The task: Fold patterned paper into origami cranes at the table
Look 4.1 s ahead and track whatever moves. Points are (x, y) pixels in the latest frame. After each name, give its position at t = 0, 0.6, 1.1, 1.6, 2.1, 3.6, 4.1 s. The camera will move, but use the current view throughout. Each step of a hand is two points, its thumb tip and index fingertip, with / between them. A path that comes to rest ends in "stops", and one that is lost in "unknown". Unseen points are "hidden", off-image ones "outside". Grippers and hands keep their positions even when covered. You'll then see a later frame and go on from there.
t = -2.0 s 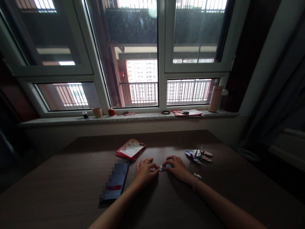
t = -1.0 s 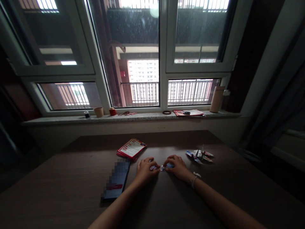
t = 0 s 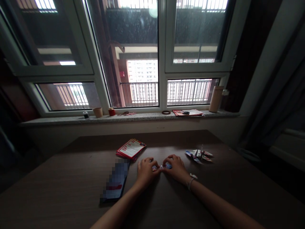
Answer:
folded patterned origami paper: (162, 167) (161, 168) (162, 168) (162, 168) (162, 168) (161, 167) (161, 161)
left hand: (161, 169)/(159, 168) (157, 170)/(159, 168) (155, 171)/(158, 167) (160, 169)/(159, 168) (160, 170)/(159, 168) (156, 166)/(159, 167) (154, 163)/(153, 156)
right hand: (162, 168)/(163, 165) (166, 169)/(163, 165) (168, 169)/(164, 165) (163, 168)/(164, 166) (164, 169)/(164, 166) (165, 167)/(163, 168) (166, 162)/(166, 164)

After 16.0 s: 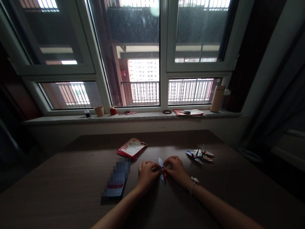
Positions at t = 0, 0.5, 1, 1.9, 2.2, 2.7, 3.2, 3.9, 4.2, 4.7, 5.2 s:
left hand: (161, 170)/(162, 168) (161, 170)/(161, 168) (161, 171)/(162, 165) (163, 170)/(160, 160) (160, 170)/(157, 168) (161, 175)/(161, 173) (164, 178)/(163, 170) (162, 173)/(163, 166) (162, 172)/(163, 166) (161, 172)/(161, 167) (161, 172)/(160, 164)

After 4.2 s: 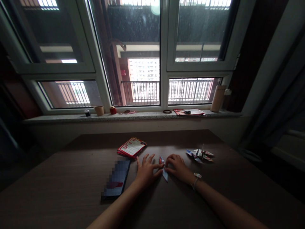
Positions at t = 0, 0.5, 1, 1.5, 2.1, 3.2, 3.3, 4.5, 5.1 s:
left hand: (161, 171)/(163, 166) (161, 171)/(161, 167) (161, 171)/(160, 164) (161, 169)/(160, 162) (160, 165)/(158, 159) (160, 164)/(157, 156) (160, 164)/(157, 156) (160, 167)/(160, 161) (158, 162)/(157, 156)

